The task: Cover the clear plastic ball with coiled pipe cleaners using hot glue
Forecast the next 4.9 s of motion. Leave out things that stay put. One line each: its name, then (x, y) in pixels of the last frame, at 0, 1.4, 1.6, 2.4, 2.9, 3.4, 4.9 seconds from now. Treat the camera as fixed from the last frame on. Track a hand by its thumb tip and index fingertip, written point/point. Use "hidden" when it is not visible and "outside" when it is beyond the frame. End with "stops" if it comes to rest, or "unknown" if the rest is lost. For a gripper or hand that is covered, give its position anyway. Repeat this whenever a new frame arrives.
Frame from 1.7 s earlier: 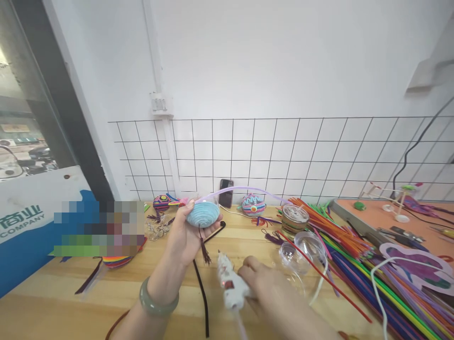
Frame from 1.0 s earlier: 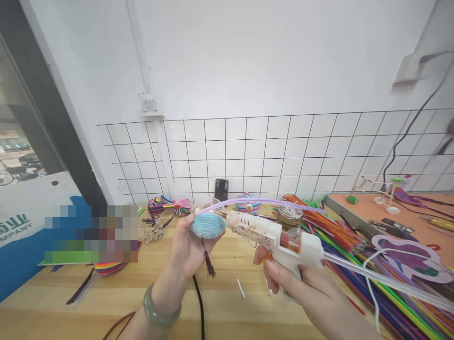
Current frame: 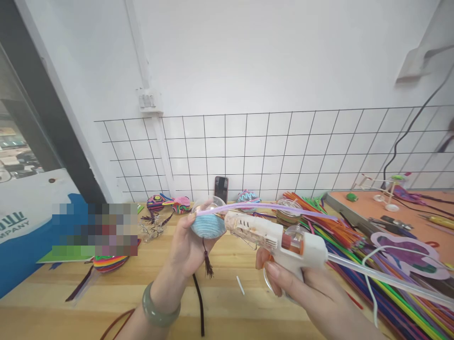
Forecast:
clear plastic ball half covered in blue pipe cleaner: (209, 219) (205, 217) (205, 217) (193, 209) (229, 229) (238, 235) (238, 235)
white hot glue gun: (278, 242) (276, 236) (275, 236) (225, 289) (248, 300) stops
lilac pipe cleaner: (264, 205) (254, 199) (254, 199) (235, 185) (261, 231) (260, 234) (252, 231)
left hand: (199, 213)/(204, 203) (194, 210)/(201, 200) (194, 210)/(201, 200) (183, 203)/(186, 197) (224, 224)/(225, 210) (231, 229)/(233, 212) (224, 229)/(234, 218)
right hand: (267, 258)/(266, 278) (266, 255)/(279, 283) (265, 255)/(271, 278) (242, 301)/(231, 288) (282, 257)/(267, 252) (279, 243)/(263, 238) (255, 256)/(254, 234)

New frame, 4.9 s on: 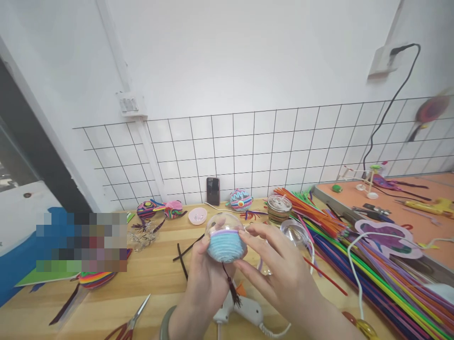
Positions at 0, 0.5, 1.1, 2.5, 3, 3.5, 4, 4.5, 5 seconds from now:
clear plastic ball half covered in blue pipe cleaner: (226, 238) (229, 240) (233, 246) (232, 236) (228, 239) (229, 240) (220, 232) (198, 220) (191, 218)
white hot glue gun: (233, 306) (233, 306) (233, 306) (233, 306) (233, 306) (233, 306) (233, 306) (233, 306) (208, 298)
lilac pipe cleaner: (240, 232) (238, 234) (241, 241) (242, 239) (241, 240) (232, 241) (243, 222) (225, 200) (222, 199)
left hand: (212, 233)/(223, 220) (213, 239)/(225, 220) (216, 248)/(229, 222) (221, 241)/(220, 208) (231, 240)/(216, 210) (232, 238)/(216, 209) (213, 225)/(207, 206) (190, 213)/(185, 200) (182, 213)/(175, 197)
right hand: (243, 258)/(241, 236) (241, 264)/(242, 237) (243, 267)/(247, 241) (244, 254)/(240, 241) (243, 252)/(234, 244) (243, 253)/(232, 235) (254, 244)/(248, 218) (243, 287)/(239, 290) (244, 298)/(231, 289)

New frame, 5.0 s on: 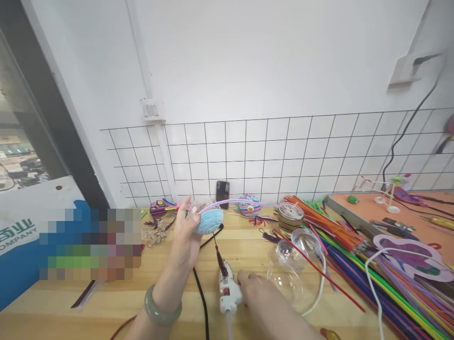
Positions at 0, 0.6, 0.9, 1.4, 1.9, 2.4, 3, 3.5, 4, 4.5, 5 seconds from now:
clear plastic ball half covered in blue pipe cleaner: (206, 217) (207, 215) (210, 218) (211, 219) (212, 219) (211, 218) (211, 218) (211, 218) (191, 210) (213, 218) (239, 236)
white hot glue gun: (228, 291) hidden (277, 237) (274, 236) (278, 236) (279, 236) (281, 234) (283, 233) (247, 266) (239, 312) (239, 312)
lilac pipe cleaner: (237, 201) (233, 203) (236, 207) (238, 208) (239, 208) (239, 208) (240, 208) (240, 208) (217, 190) (243, 207) (257, 239)
left hand: (200, 212)/(192, 196) (202, 216)/(187, 194) (208, 219)/(192, 194) (209, 221)/(193, 195) (210, 221)/(194, 195) (209, 221)/(194, 195) (208, 221)/(194, 195) (206, 220)/(194, 195) (187, 207)/(173, 193) (207, 220)/(196, 197) (235, 240)/(224, 207)
right hand: (254, 302)/(241, 291) (275, 260)/(288, 298) (274, 255)/(288, 297) (272, 254)/(295, 296) (274, 252)/(296, 293) (274, 253)/(297, 294) (274, 250)/(298, 289) (273, 247)/(297, 288) (259, 279)/(254, 282) (244, 301)/(238, 298) (277, 247)/(262, 238)

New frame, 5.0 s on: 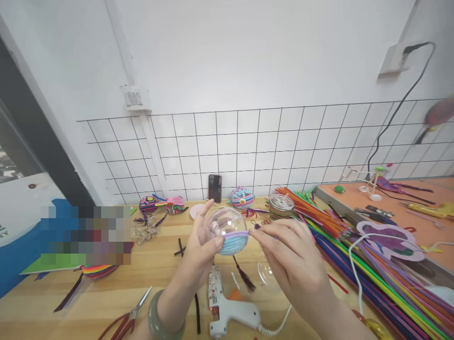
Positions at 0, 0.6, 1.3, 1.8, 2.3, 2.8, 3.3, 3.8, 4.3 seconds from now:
lilac pipe cleaner: (246, 233) (246, 232) (246, 231) (244, 228) (238, 224) (236, 234) (241, 236) (241, 237) (247, 228)
left hand: (222, 236)/(213, 202) (220, 235)/(218, 204) (218, 231)/(221, 207) (212, 230)/(220, 206) (197, 219)/(223, 207) (203, 221)/(222, 206) (231, 235)/(222, 206) (233, 234)/(220, 207) (224, 226)/(215, 204)
right hand: (266, 241)/(250, 233) (264, 240)/(250, 236) (265, 240)/(248, 235) (260, 245)/(246, 232) (243, 253)/(244, 227) (241, 258)/(242, 234) (244, 248)/(237, 235) (242, 249)/(234, 234) (253, 244)/(252, 215)

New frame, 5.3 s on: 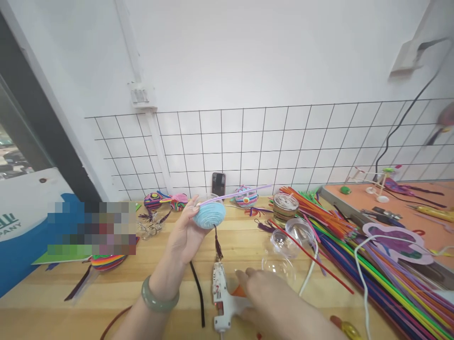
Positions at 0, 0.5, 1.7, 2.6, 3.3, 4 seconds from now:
white hot glue gun: (223, 298) (220, 298) (270, 234) (270, 233) (272, 232) (275, 229)
lilac pipe cleaner: (233, 195) (230, 192) (239, 193) (244, 197) stops
right hand: (251, 305)/(241, 291) (250, 303)/(235, 291) (265, 249)/(256, 253) (266, 249)/(263, 261) (267, 249)/(263, 258) (269, 246)/(267, 257)

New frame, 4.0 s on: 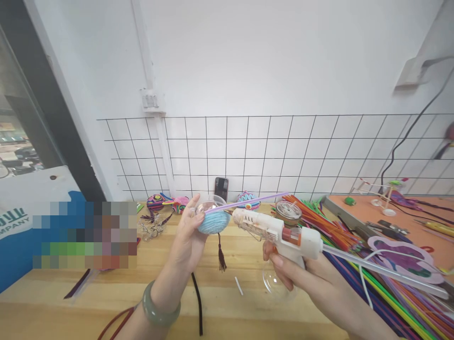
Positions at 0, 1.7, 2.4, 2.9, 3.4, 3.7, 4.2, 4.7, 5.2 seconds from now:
clear plastic ball half covered in blue pipe cleaner: (213, 214) (210, 214) (235, 232) stops
white hot glue gun: (278, 235) hidden (237, 314) stops
lilac pipe cleaner: (245, 202) (239, 204) (255, 231) (254, 233) (254, 235) (252, 232) (249, 230) (248, 230) (242, 235)
left hand: (205, 210)/(200, 195) (206, 210)/(196, 194) (228, 226)/(222, 206) (228, 227)/(226, 208) (225, 226)/(227, 208) (224, 226)/(226, 209) (225, 223)/(233, 211) (225, 225)/(234, 213) (225, 223)/(238, 216)

